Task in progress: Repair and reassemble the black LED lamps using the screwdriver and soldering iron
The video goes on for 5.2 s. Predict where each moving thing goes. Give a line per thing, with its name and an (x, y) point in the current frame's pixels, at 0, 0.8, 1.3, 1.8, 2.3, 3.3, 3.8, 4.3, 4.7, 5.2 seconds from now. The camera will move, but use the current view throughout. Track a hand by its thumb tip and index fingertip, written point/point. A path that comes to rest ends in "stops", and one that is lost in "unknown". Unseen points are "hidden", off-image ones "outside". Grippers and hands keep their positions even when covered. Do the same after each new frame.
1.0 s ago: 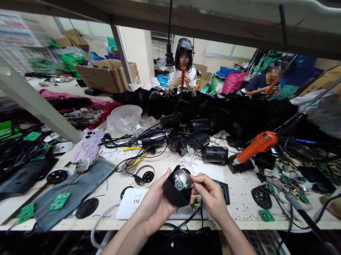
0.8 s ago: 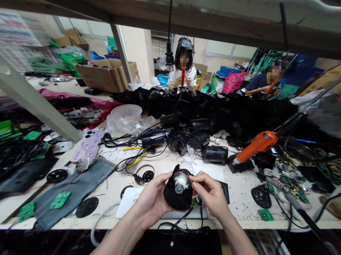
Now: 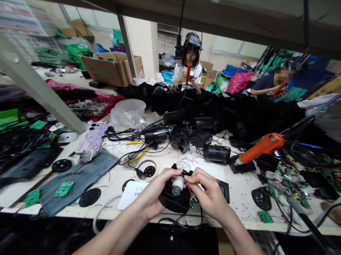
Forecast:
black lamp housing with power cord: hidden (165, 173) (170, 177) (173, 178) (157, 160) (164, 167) (167, 167) (167, 167) (169, 167) (171, 169)
silver motor and LED module: (178, 184) (166, 173) (171, 179) (173, 178) (157, 162) (164, 171) (167, 169) (168, 167) (170, 169) (172, 171)
right hand: (189, 181)/(186, 188) (191, 183)/(189, 186) (179, 187)/(175, 194) (179, 187)/(174, 194) (167, 202)/(176, 181) (181, 184)/(175, 192) (183, 184)/(177, 187) (182, 186)/(177, 184) (179, 184)/(176, 181) (184, 184)/(183, 183)

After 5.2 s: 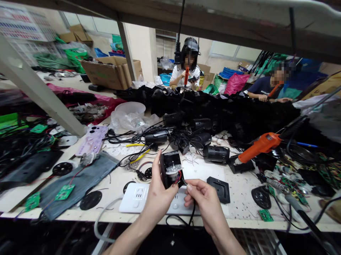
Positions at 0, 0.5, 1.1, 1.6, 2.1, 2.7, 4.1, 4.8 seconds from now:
black lamp housing with power cord: (172, 170) (172, 172) (174, 172) (174, 175) (173, 174) (170, 180) (174, 179) (174, 177)
silver motor and LED module: (173, 171) (173, 173) (174, 171) (174, 173) (173, 174) stops
left hand: (177, 181)/(160, 151) (178, 183)/(160, 153) (176, 183)/(168, 158) (173, 183)/(173, 165) (180, 193)/(168, 166) (179, 203)/(169, 169) (181, 201)/(171, 168) (182, 195)/(167, 166)
right hand: (186, 184)/(184, 183) (183, 186)/(181, 185) (186, 192)/(180, 189) (183, 193)/(179, 191) (178, 201)/(177, 192) (175, 187)/(168, 187) (186, 190)/(175, 186) (206, 152)/(223, 144)

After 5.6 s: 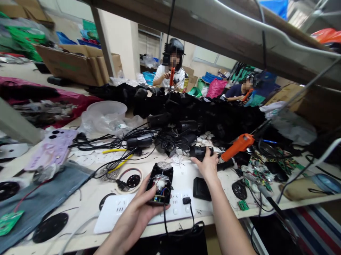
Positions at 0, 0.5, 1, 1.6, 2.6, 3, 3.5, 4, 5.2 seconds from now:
black lamp housing with power cord: (160, 185) (157, 184) (158, 185) (159, 186) (162, 185) (165, 186) (161, 194) (167, 192) (173, 191)
black lamp cover shell: (225, 164) (225, 164) (222, 160) (223, 160) (224, 180) (225, 183) (145, 188) (147, 192) (149, 197)
left hand: (159, 185)/(153, 171) (152, 179)/(151, 172) (150, 178)/(152, 174) (156, 180)/(154, 174) (157, 179)/(157, 173) (155, 177)/(161, 172) (157, 185)/(166, 182) (158, 178)/(170, 175) (159, 170)/(179, 175)
right hand: (194, 157)/(209, 147) (221, 166)/(223, 167) (216, 168)/(224, 156) (215, 167)/(221, 155) (218, 190)/(221, 170) (222, 191)/(226, 169) (167, 203)/(156, 166) (174, 202)/(164, 168) (178, 197)/(175, 164)

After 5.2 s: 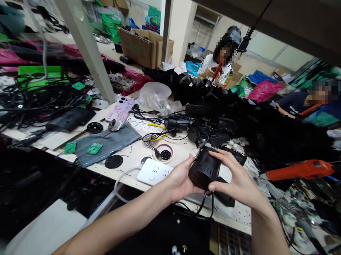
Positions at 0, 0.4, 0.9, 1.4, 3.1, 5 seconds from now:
black lamp housing with power cord: (201, 176) (203, 176) (207, 175) (204, 182) (169, 239) hidden
black lamp cover shell: (205, 168) (206, 167) (211, 169) (207, 173) (173, 236) hidden
left hand: (192, 153)/(209, 165) (192, 153)/(211, 163) (211, 169)/(208, 158) (210, 195)/(204, 162) (180, 224)/(185, 246) unknown
right hand: (207, 183)/(209, 154) (207, 182)/(210, 153) (209, 192)/(213, 158) (223, 181)/(223, 157) (216, 198)/(207, 187) (214, 212)/(211, 212)

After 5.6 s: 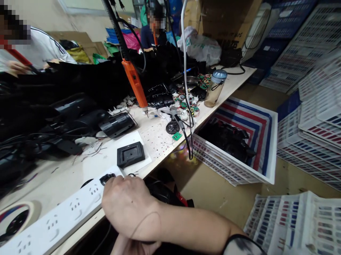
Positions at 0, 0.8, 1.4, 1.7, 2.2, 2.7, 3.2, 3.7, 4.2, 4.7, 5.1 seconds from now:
black lamp housing with power cord: hidden (144, 235) outside (43, 197) (56, 185) (52, 185) (53, 186) (58, 188) (56, 182) stops
black lamp cover shell: hidden hidden (87, 224) (57, 189) (74, 175) (70, 174) (63, 173) (50, 175) (145, 134) (148, 128) (150, 127)
left hand: (152, 213)/(148, 200) (142, 209)/(152, 222) outside/(54, 231) (24, 202)/(37, 185) (40, 180)/(57, 167) (15, 171)/(67, 162) (35, 167)/(68, 165) (44, 171)/(64, 167) (37, 173)/(61, 168) (43, 173)/(64, 169) (41, 173)/(63, 168)
right hand: (114, 199)/(112, 190) (111, 196)/(113, 187) (114, 192)/(110, 179) (80, 197)/(78, 169) (53, 164)/(48, 154) (51, 197)/(33, 158) (53, 181)/(30, 167) (29, 200)/(5, 166) (127, 140)/(132, 127) (125, 132)/(128, 132) (98, 169)/(99, 176)

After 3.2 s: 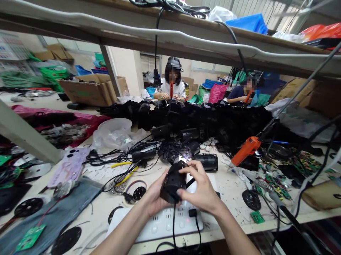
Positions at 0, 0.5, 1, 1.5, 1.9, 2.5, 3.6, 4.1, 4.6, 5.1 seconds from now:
black lamp housing with power cord: (170, 188) (170, 190) (171, 185) (171, 187) (171, 186) (172, 187) (181, 189) (188, 191) (178, 185) (184, 182)
black lamp cover shell: (175, 181) (174, 181) (223, 184) (232, 182) stops
silver motor and LED module: hidden hidden (173, 179) (174, 181) (174, 180) (175, 181) (183, 185) (191, 186) (207, 191) (215, 197)
left hand: (170, 169)/(181, 179) (170, 173)/(177, 177) (168, 172)/(176, 177) (168, 174)/(176, 178) (167, 173)/(177, 178) (168, 174)/(177, 177) (180, 173)/(184, 173) (188, 173)/(194, 180) (179, 168)/(182, 168) (184, 170)/(184, 167)
right hand: (181, 192)/(178, 174) (174, 198)/(175, 169) (217, 185)/(224, 176) (223, 182)/(222, 180) (197, 199)/(195, 206) (200, 218)/(196, 207) (193, 188)/(192, 195) (202, 190)/(201, 198) (217, 193)/(214, 196) (228, 215)/(218, 208)

